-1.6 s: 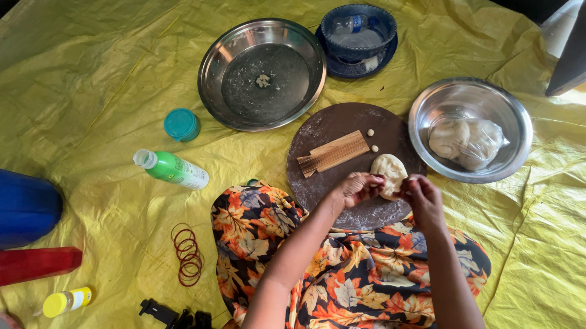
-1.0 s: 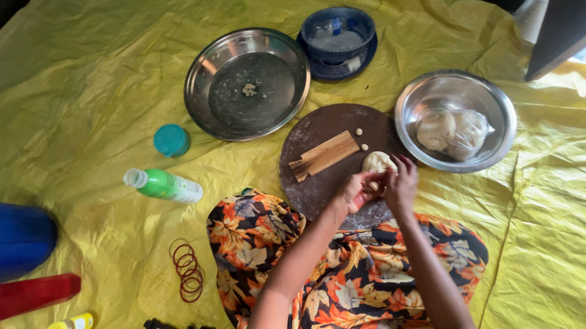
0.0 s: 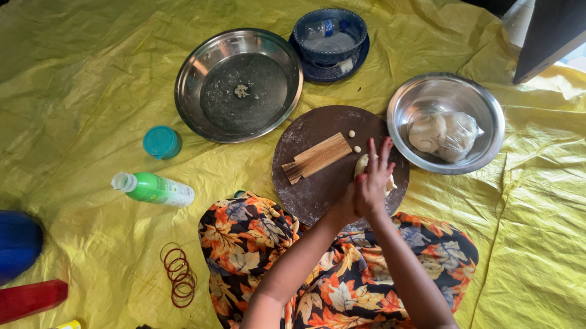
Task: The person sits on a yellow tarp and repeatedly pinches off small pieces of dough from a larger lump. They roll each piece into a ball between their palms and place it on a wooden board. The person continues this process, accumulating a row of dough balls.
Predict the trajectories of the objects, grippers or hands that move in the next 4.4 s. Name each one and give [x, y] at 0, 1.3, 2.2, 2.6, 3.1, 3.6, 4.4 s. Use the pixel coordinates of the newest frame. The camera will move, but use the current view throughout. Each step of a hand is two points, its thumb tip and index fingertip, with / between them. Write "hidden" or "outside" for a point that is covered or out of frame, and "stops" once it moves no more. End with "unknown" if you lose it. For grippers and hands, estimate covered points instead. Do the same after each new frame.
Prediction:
small dough ball: hidden [347, 180] hidden hidden hidden [332, 186] hidden
left hand: [367, 170]/[385, 159] [335, 157]/[323, 133] [328, 173]/[332, 170] [334, 179]/[335, 174] [336, 186]/[338, 183] [330, 183]/[335, 180] [302, 164]/[330, 164]
right hand: [360, 173]/[374, 140] [356, 172]/[343, 163] [331, 176]/[329, 166] [336, 179]/[336, 171] [337, 184]/[334, 176] [366, 172]/[367, 170] [310, 187]/[317, 164]

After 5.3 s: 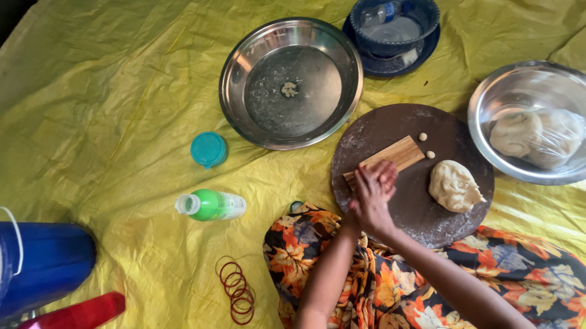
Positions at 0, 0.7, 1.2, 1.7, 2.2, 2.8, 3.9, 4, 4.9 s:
small dough ball: hidden hidden hidden hidden hidden hidden hidden [468, 215] [488, 216]
left hand: [357, 174]/[380, 159] [324, 174]/[341, 156] [325, 173]/[341, 155] [329, 176]/[346, 159] [424, 205]/[425, 192] [450, 201]/[441, 181] [438, 188]/[441, 175] [439, 187]/[442, 178] [481, 224]/[482, 214]
right hand: [350, 195]/[359, 168] [369, 200]/[360, 194] [436, 145]/[429, 134] [460, 156]/[460, 149] [458, 196]/[471, 177] [455, 186]/[454, 180] [465, 210]/[466, 208] [468, 217]/[469, 214] [496, 216]/[490, 212]

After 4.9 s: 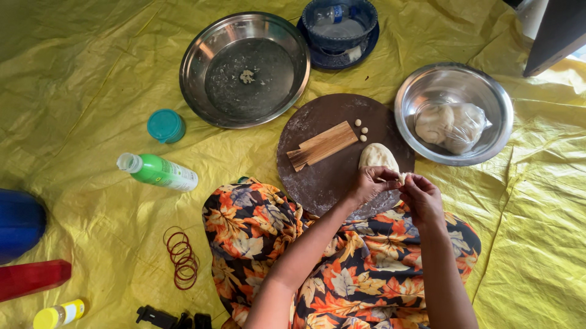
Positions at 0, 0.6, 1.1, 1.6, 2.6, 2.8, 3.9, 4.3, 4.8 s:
small dough ball: [403, 178] [386, 175] [390, 182] [389, 174] [395, 176] [389, 175] [385, 176] [384, 181] [390, 181]
left hand: [397, 184]/[399, 177] [386, 171]/[385, 171] [387, 184]/[389, 183] [386, 172]/[387, 167] [397, 180]/[390, 173] [395, 182]/[390, 176] [387, 183]/[382, 171] [384, 184]/[379, 179] [381, 176]/[381, 178]
right hand: [409, 177]/[406, 176] [386, 183]/[390, 171] [395, 184]/[393, 178] [392, 183]/[390, 174] [400, 181]/[400, 172] [395, 181]/[394, 175] [391, 183]/[391, 179] [382, 190]/[384, 175] [396, 182]/[396, 176]

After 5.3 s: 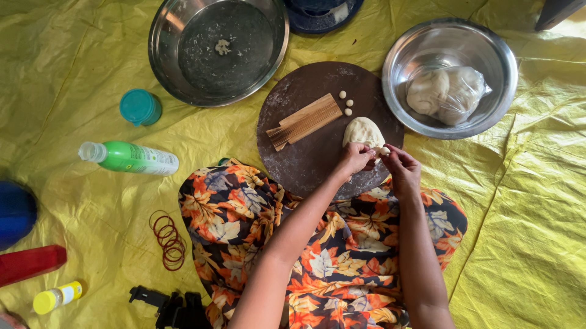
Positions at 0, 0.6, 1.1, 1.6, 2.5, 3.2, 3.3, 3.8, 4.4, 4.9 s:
large dough lump: [363, 134] [363, 134] [363, 134] [363, 134] [363, 134] [368, 131] [362, 131] [349, 134] [313, 128] [313, 128]
small dough ball: [384, 151] [376, 152] hidden hidden hidden [316, 141] [313, 139] [314, 143] hidden hidden
left hand: [374, 151]/[375, 155] [372, 139]/[373, 159] [378, 152]/[376, 162] [368, 162]/[367, 158] [363, 162]/[364, 164] [312, 141]/[316, 134] [309, 143]/[314, 132] [302, 144]/[315, 136] [333, 127]/[350, 120] [350, 114]/[371, 106]
right hand: [392, 153]/[389, 147] [378, 163]/[381, 149] [376, 163]/[378, 158] [370, 166]/[371, 159] [368, 164]/[369, 161] [386, 143]/[390, 126] [381, 143]/[383, 131] [376, 141]/[381, 135] [342, 121]/[349, 110] [364, 99]/[375, 80]

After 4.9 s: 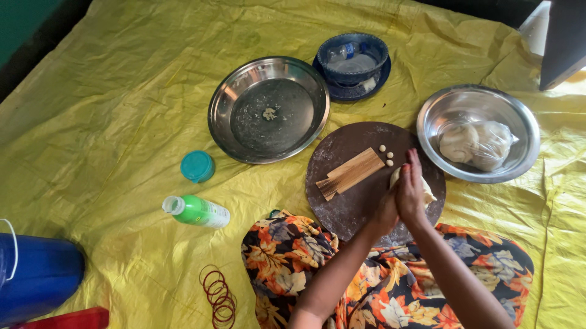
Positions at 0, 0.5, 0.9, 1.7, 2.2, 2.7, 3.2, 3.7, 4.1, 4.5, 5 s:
left hand: [393, 180]/[407, 172] [365, 180]/[366, 160] [288, 182]/[305, 169] [295, 181]/[322, 167] [296, 182]/[322, 167] [295, 183]/[323, 168] [295, 183]/[324, 168] [295, 183]/[324, 168] [295, 182]/[324, 168] [288, 186]/[305, 170] [293, 185]/[313, 169]
right hand: [406, 166]/[410, 150] [399, 174]/[392, 166] [427, 150]/[408, 154] [408, 154]/[394, 160] [413, 155]/[398, 163] [415, 158]/[400, 167] [418, 157]/[403, 169] [416, 157]/[406, 173] [407, 160]/[404, 174] stops

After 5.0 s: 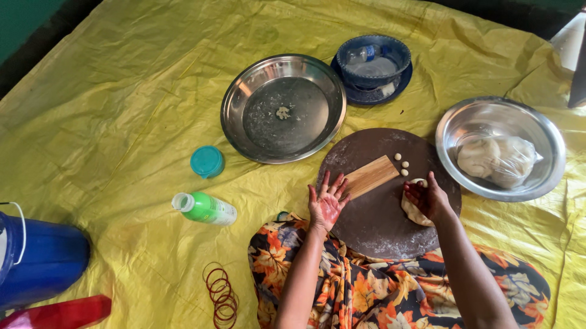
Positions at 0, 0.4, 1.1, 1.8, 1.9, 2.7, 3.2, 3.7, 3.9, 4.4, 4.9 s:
small dough ball: [424, 184] [424, 184] [424, 182] [412, 184] [408, 186] [396, 195] [393, 201] hidden hidden hidden [372, 197]
left hand: [308, 184]/[329, 170] [307, 185]/[329, 169] [307, 185]/[330, 170] [370, 197]/[375, 195] [382, 200]/[386, 203] [394, 191]/[393, 194] [394, 197]/[391, 201] [389, 202]/[385, 199] [390, 200]/[385, 198] [393, 200]/[390, 200] [370, 196]/[372, 194]
right hand: [432, 169]/[420, 184] [441, 169]/[419, 184] [440, 170]/[413, 180] [419, 177]/[405, 174] [413, 183]/[405, 177] [403, 197]/[397, 192] [398, 207]/[394, 196] [389, 208]/[388, 205] [390, 207]/[389, 202] [396, 205]/[395, 204] [430, 182]/[436, 173]

